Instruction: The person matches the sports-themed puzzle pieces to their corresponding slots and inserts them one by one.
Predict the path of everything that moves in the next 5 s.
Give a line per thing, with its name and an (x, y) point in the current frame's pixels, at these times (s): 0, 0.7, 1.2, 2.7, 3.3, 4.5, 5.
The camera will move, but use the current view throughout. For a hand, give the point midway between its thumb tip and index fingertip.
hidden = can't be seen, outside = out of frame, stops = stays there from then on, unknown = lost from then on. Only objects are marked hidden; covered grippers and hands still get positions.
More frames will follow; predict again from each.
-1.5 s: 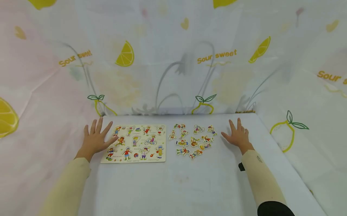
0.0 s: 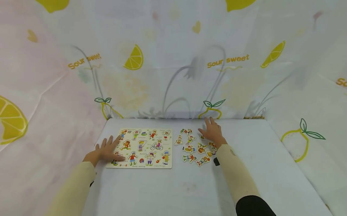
red-shirted child puzzle piece with green base: (186, 131) (186, 131) (185, 131) (184, 131) (183, 128) (153, 132) (127, 144)
right hand: (200, 123) (183, 131) (184, 132) (184, 131) (182, 127) (150, 129) (121, 146)

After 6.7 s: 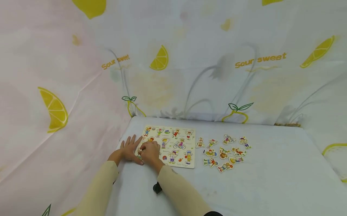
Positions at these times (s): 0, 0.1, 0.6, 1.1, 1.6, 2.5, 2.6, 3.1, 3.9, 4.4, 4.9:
small child with red ball puzzle piece: (200, 143) (200, 143) (200, 143) (200, 143) (200, 143) (200, 143) (200, 143) (199, 140) (201, 137) (198, 134) (195, 133)
right hand: (136, 151) (137, 152) (135, 153) (155, 137) (179, 131) (197, 139) (196, 142) (197, 140) (197, 137) (195, 135) (190, 135)

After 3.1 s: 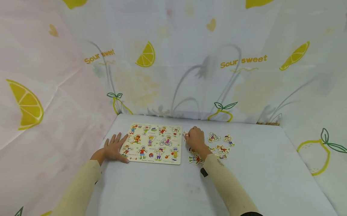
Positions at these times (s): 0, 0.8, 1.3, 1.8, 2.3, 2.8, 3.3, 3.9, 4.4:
small child with red ball puzzle piece: (186, 138) (188, 135) (185, 132) (182, 131) (177, 132) stops
right hand: (184, 138) (184, 135) (182, 133) (178, 133) (173, 133) stops

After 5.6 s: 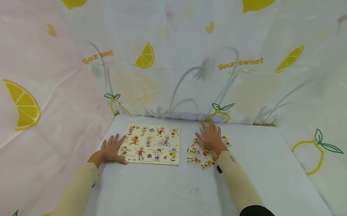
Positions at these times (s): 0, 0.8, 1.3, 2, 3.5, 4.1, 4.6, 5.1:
child in purple trousers puzzle piece: (227, 142) (227, 142) (227, 142) (227, 139) (221, 132) (186, 133) (164, 144) (160, 151)
right hand: (196, 128) (225, 134) (225, 140) (225, 141) (219, 132) (183, 134) (160, 148) (155, 153)

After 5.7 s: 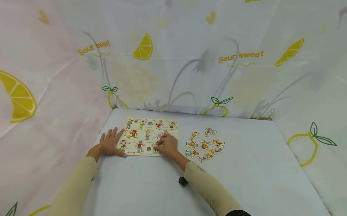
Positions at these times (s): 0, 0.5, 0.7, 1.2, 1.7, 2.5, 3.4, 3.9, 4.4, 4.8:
right hand: (152, 148) (153, 148) (153, 148) (153, 148) (153, 148) (151, 145) (166, 139) (184, 132) (195, 132) (192, 137)

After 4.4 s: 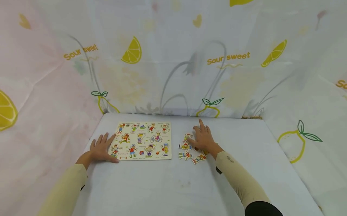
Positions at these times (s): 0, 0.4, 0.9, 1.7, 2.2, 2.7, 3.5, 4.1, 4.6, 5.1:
child in green puzzle piece: (187, 137) (188, 136) (187, 136) (187, 136) (183, 130) (160, 126) (138, 127) (134, 128) stops
right hand: (188, 134) (185, 138) (184, 138) (182, 137) (179, 131) (156, 126) (133, 129) stops

